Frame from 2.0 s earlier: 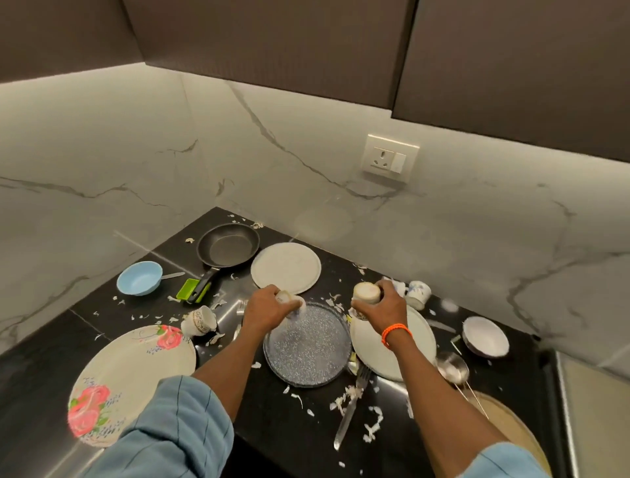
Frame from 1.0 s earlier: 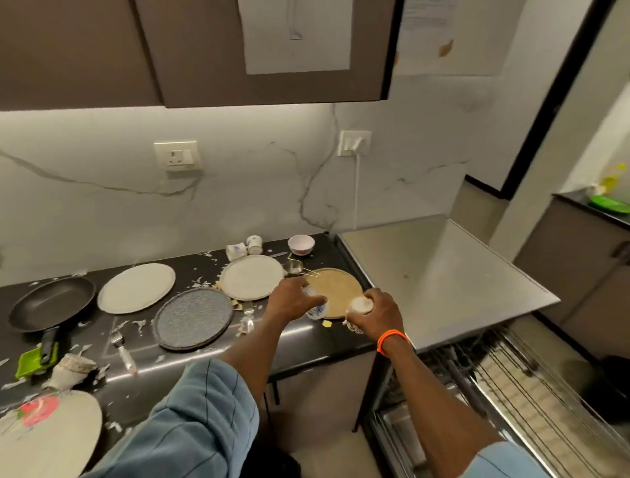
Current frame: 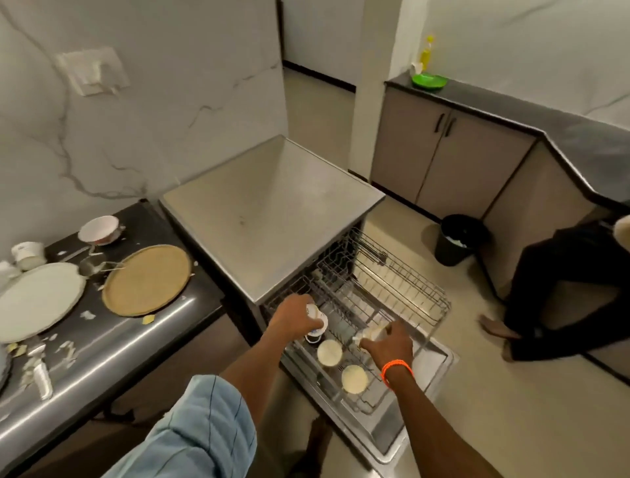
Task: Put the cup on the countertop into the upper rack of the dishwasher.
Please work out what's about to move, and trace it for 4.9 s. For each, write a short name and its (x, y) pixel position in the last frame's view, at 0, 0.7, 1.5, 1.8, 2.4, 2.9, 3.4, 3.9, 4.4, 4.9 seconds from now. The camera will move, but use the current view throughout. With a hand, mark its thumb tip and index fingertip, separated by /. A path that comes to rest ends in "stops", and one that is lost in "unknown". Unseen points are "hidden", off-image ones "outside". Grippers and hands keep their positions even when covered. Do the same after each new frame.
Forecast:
white cup with blue print: (316, 319) (356, 323) (362, 338) (363, 337) (361, 324) hidden hidden hidden hidden hidden
white cup with cream base: (372, 335) (387, 350) (380, 354) (380, 353) hidden hidden hidden hidden hidden hidden
left hand: (324, 324)/(314, 309) (361, 329)/(355, 316) (365, 343)/(362, 324) (365, 344)/(360, 324) (363, 303)/(356, 299) (298, 280)/(290, 277) (99, 341)/(92, 339) outside outside outside
right hand: (357, 343)/(382, 332) (374, 342)/(394, 353) (369, 349)/(392, 355) (369, 350)/(393, 353) (372, 315)/(391, 312) (313, 292)/(327, 276) (139, 342)/(152, 320) outside outside outside

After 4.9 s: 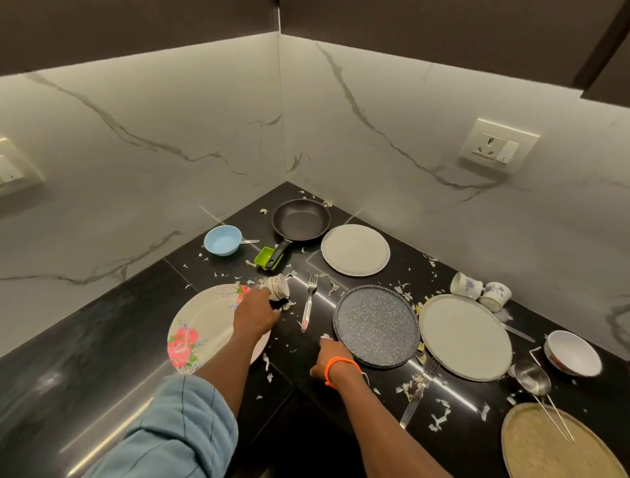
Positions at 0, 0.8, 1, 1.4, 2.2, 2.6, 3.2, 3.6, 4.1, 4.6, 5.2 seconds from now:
white cup with brown patterned band: (277, 287) (302, 287) (332, 280) (389, 288) (386, 285) (413, 289) (430, 367) outside outside outside outside
white cup with blue flowers: (467, 286) (467, 286) (467, 286) (466, 285) (457, 286) (473, 295) (493, 422) outside outside outside outside
left hand: (278, 311)/(269, 295) (311, 305)/(300, 279) (341, 296)/(332, 270) (400, 304)/(390, 277) (399, 300)/(386, 272) (424, 309)/(416, 278) (435, 401)/(440, 357) outside/(539, 477) outside outside outside
right hand: (316, 372)/(323, 349) (328, 338)/(335, 318) (377, 322)/(383, 315) (468, 296)/(471, 289) (460, 292)/(463, 272) (463, 302)/(486, 287) (475, 433)/(502, 420) outside outside outside outside

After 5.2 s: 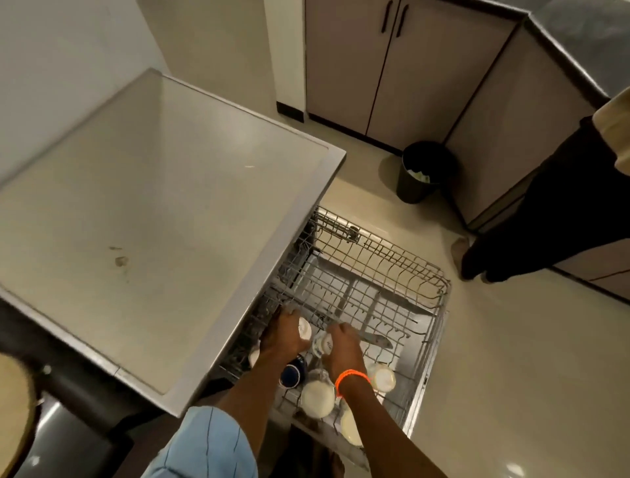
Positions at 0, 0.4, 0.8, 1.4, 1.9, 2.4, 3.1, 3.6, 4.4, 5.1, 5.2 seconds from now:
left hand: (312, 346)/(301, 313) (302, 343)/(298, 315) (311, 333)/(294, 309) (311, 327)/(287, 308) (311, 331)/(283, 311) (308, 332)/(285, 315) (309, 331)/(283, 314) (299, 337)/(283, 323) (83, 442)/(91, 434) outside outside
right hand: (328, 359)/(326, 330) (324, 355)/(320, 325) (319, 353)/(320, 322) (316, 352)/(314, 329) (316, 351)/(317, 324) (315, 355)/(314, 329) (317, 357)/(315, 329) (318, 344)/(315, 316) (156, 396)/(140, 346) outside outside

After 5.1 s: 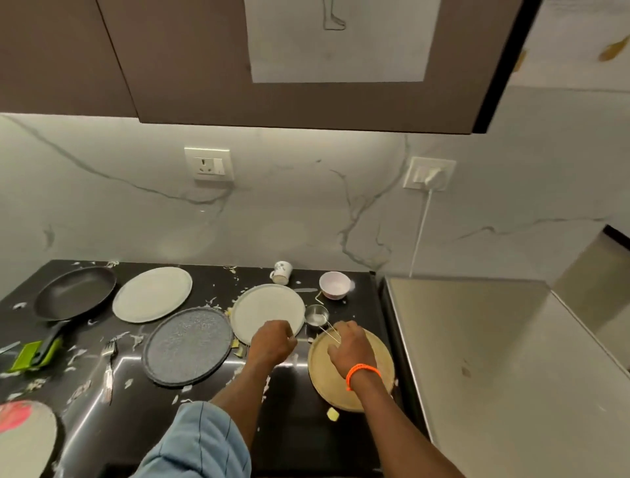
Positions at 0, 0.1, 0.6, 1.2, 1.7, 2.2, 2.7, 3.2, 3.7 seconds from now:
white floral cup with handle: (282, 272) (282, 272) (282, 272) (285, 263) (281, 265) (280, 283) (301, 293) (314, 289) (423, 349)
left hand: (294, 340)/(293, 340) (288, 328)/(286, 327) (283, 302)/(279, 293) (297, 270)/(276, 264) (291, 271)/(270, 267) (276, 278)/(260, 274) (312, 300)/(297, 286) (318, 278)/(313, 286) (424, 322)/(414, 347)
right hand: (332, 347)/(335, 325) (320, 334)/(323, 316) (289, 336)/(293, 318) (295, 336)/(290, 323) (296, 333)/(292, 318) (293, 324)/(296, 304) (311, 324)/(315, 310) (321, 311)/(330, 295) (406, 353)/(422, 340)

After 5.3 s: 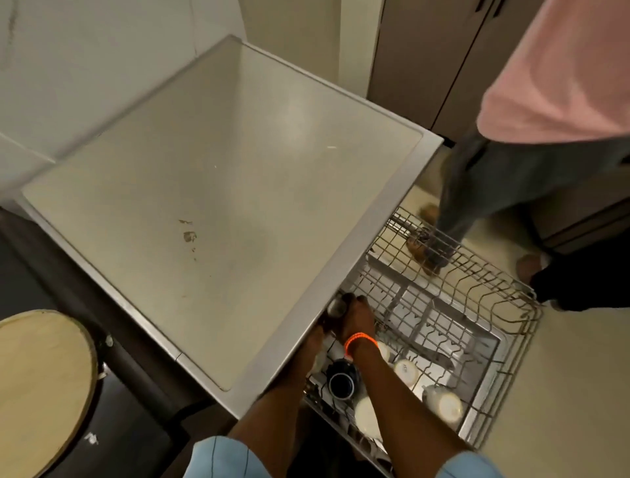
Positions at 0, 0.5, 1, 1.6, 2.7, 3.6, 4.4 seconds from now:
right hand: (324, 321)/(341, 301) (328, 322)/(335, 303) (346, 320)/(355, 296) (323, 312)/(327, 289) outside outside outside

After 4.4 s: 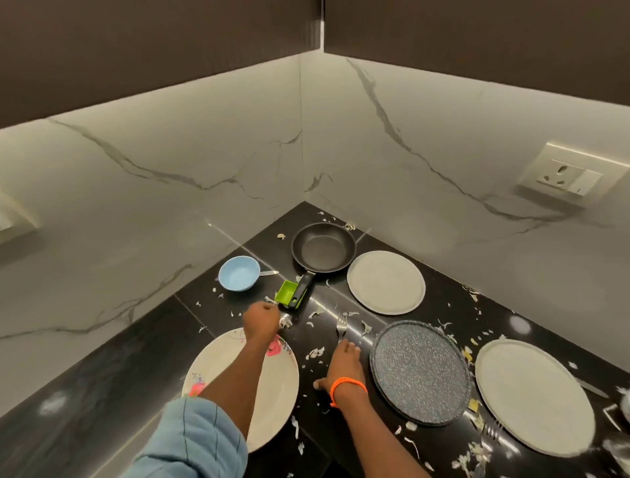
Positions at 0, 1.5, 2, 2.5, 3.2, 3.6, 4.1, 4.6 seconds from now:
small green square dish: (289, 294) (486, 359) (576, 413) (624, 454) outside outside hidden hidden
steel measuring cup with wire handle: (619, 451) (619, 451) (623, 454) outside outside outside hidden hidden
left hand: (271, 312)/(279, 315) (484, 350)/(479, 353) (591, 405)/(581, 407) outside/(623, 441) outside outside unknown
right hand: (313, 383)/(349, 340) (579, 434)/(585, 435) outside outside outside outside unknown

